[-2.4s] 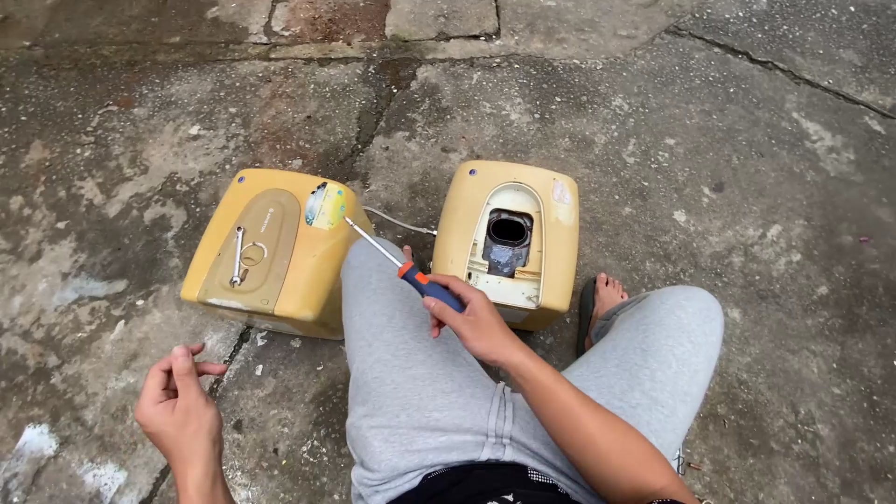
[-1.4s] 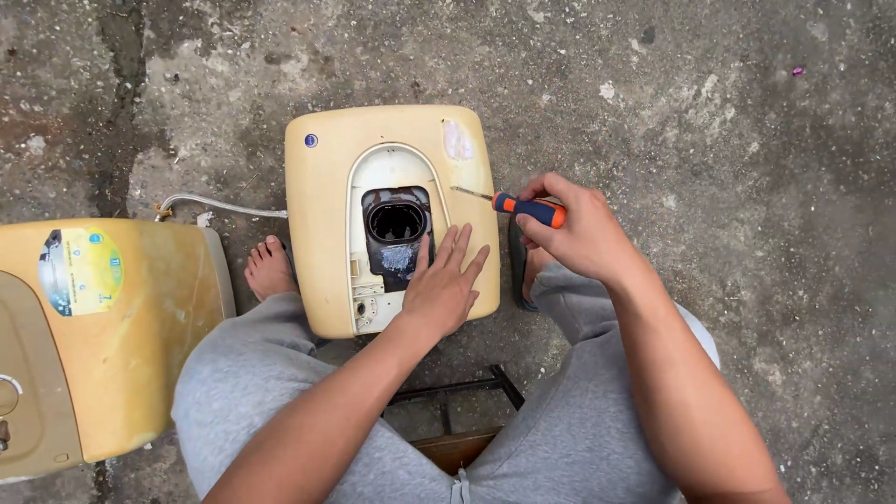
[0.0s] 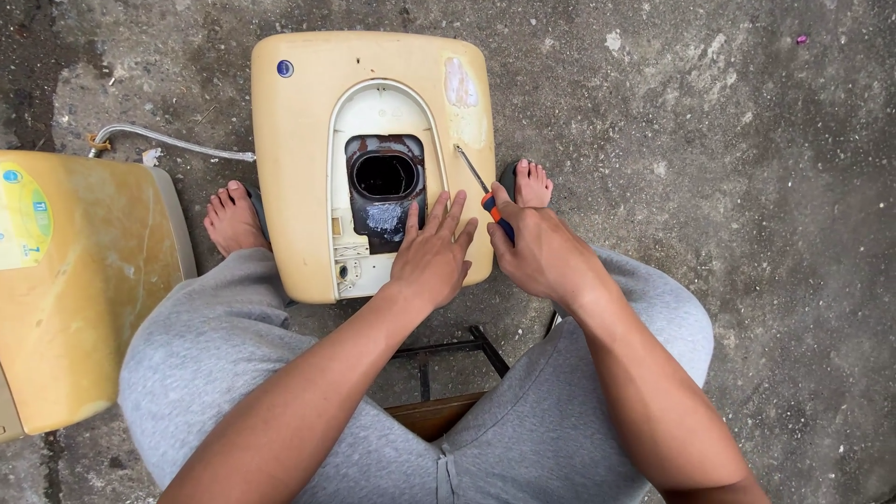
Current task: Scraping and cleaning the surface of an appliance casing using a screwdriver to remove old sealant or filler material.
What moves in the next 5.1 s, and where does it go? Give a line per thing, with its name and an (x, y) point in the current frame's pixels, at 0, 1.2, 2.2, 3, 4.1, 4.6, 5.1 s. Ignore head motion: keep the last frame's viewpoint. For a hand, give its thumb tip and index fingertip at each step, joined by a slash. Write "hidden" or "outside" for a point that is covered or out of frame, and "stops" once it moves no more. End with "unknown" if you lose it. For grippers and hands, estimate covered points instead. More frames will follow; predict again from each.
right hand: (499, 230)/(503, 186) (492, 232)/(495, 204) (491, 227)/(501, 192) (495, 216)/(500, 190) (500, 221)/(501, 199) (500, 222)/(509, 189) (508, 223)/(509, 206)

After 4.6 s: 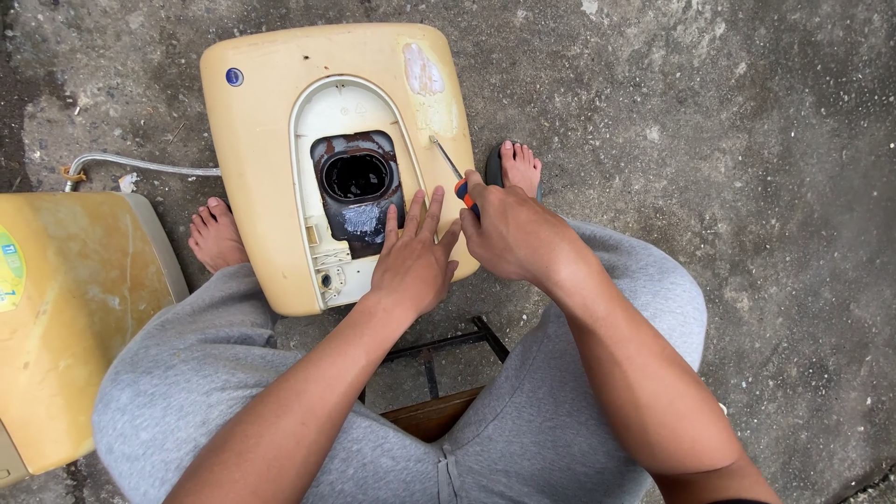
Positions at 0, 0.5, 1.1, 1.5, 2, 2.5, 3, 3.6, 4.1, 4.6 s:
screwdriver with blue and orange handle: (463, 189) (472, 194) (476, 185) (474, 187) (471, 184) (468, 183) (476, 175) (476, 190) (485, 164) (496, 176)
left hand: (451, 263)/(454, 226) (453, 263)/(456, 225) (451, 263)/(455, 225) (452, 261)/(454, 223) (451, 261)/(454, 220) (449, 258)/(453, 219) (448, 256)/(452, 217) (454, 252)/(457, 215) (457, 245)/(462, 207) (450, 240)/(471, 201)
right hand: (472, 215)/(480, 178) (479, 215)/(482, 196) (483, 206)/(488, 188) (483, 211)/(486, 191) (477, 206)/(488, 188) (473, 207)/(483, 185) (482, 201)/(488, 169) (482, 213)/(487, 175) (487, 181)/(497, 154) (485, 179)/(493, 139)

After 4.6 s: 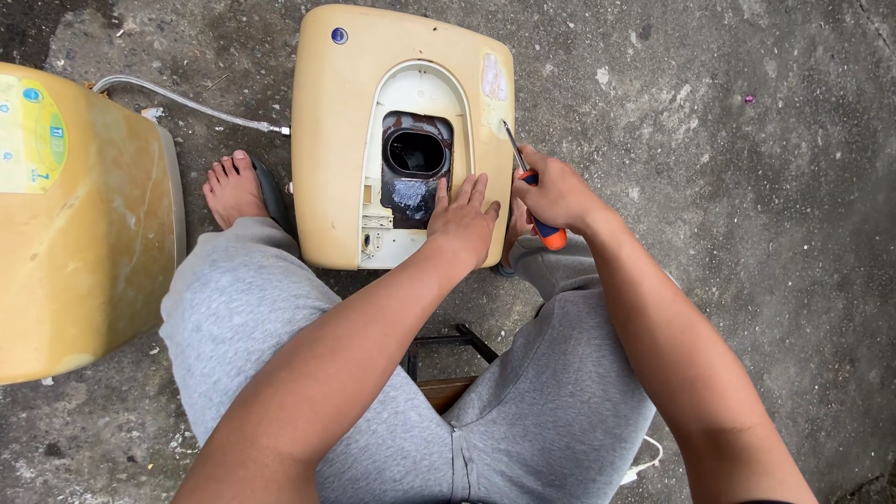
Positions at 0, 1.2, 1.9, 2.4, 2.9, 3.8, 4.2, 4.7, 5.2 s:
left hand: (473, 233)/(495, 202) (482, 245)/(490, 201) (485, 243)/(493, 207) (485, 245)/(491, 210) (485, 243)/(493, 210) (488, 245)/(496, 215) stops
right hand: (522, 178)/(528, 148) (525, 177)/(515, 155) (522, 158)/(517, 131) (525, 162)/(512, 143) (515, 171)/(500, 154) (519, 173)/(506, 149) (518, 151)/(515, 123) (513, 167)/(503, 142) (524, 168)/(513, 146)

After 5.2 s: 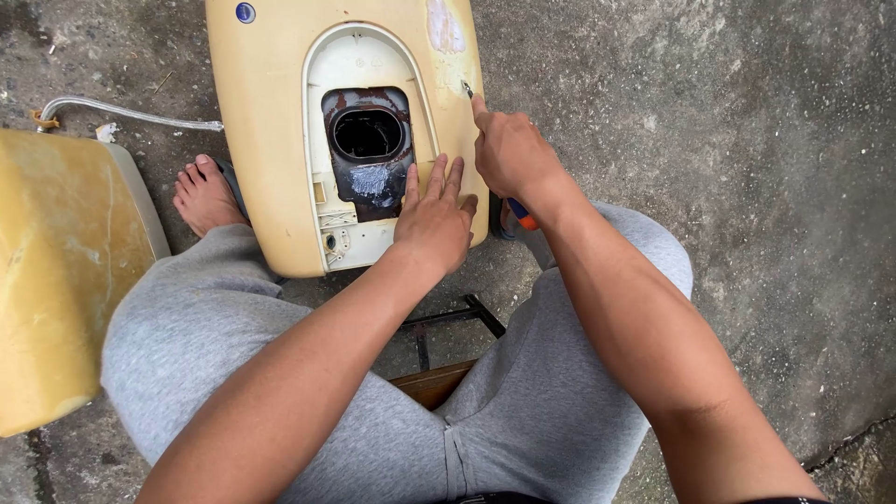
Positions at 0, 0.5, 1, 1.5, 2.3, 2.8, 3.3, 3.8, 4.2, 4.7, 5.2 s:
right hand: (489, 134)/(477, 108) (491, 143)/(479, 126) (496, 138)/(481, 128) (498, 131)/(485, 123) (501, 138)/(487, 134) (492, 143)/(475, 117) (483, 134)/(475, 123) (489, 131)/(479, 141) (486, 137)/(471, 111) (494, 118)/(485, 115) (495, 117)/(494, 138)

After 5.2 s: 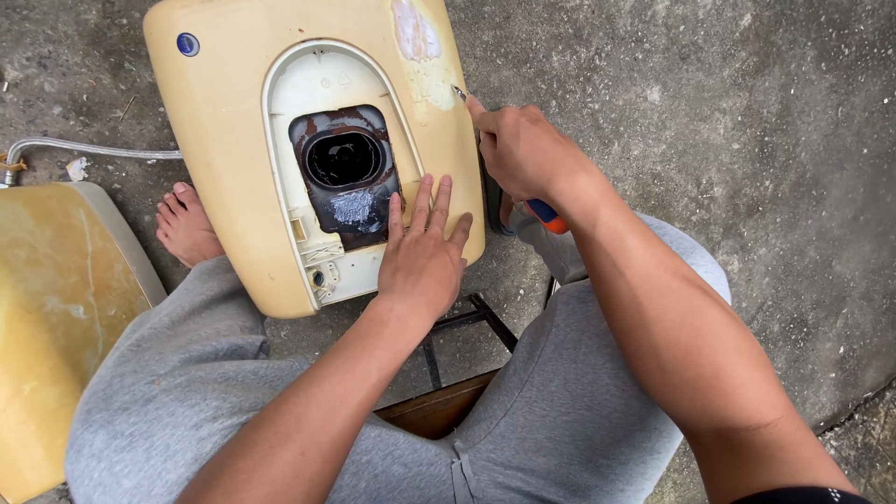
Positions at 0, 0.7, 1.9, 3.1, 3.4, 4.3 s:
right hand: (484, 128)/(485, 150) (487, 129)/(472, 121) (482, 132)/(464, 121) (489, 122)/(472, 139) (472, 111)/(462, 122) (486, 130)/(473, 138)

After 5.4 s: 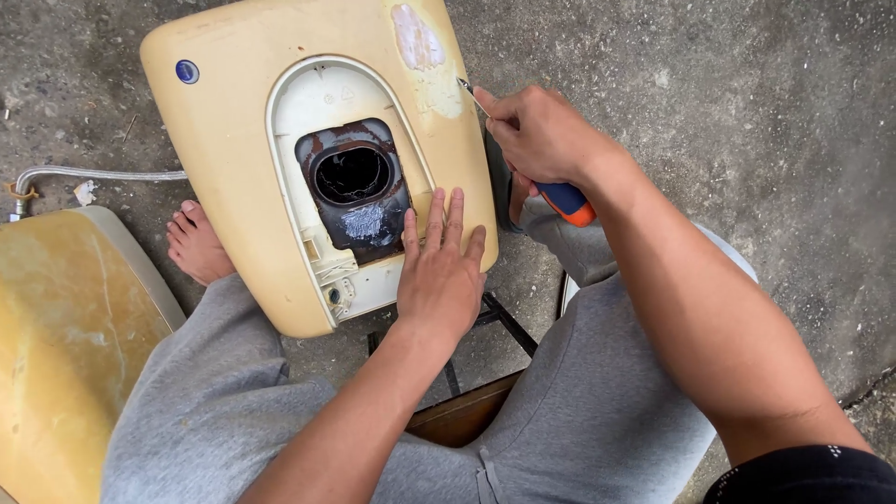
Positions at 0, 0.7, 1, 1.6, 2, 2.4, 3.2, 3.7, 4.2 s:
screwdriver with blue and orange handle: (518, 148) (518, 138) (514, 138) (501, 140) (501, 151) (490, 143) (494, 153) (491, 141) (490, 152)
right hand: (498, 129)/(507, 160) (503, 115)/(502, 139) (495, 115)/(479, 122) (479, 105)/(486, 130) (483, 120)/(479, 127) (481, 121)/(457, 97) (477, 130)/(456, 111) (476, 112)/(465, 81) (470, 123)/(453, 95)

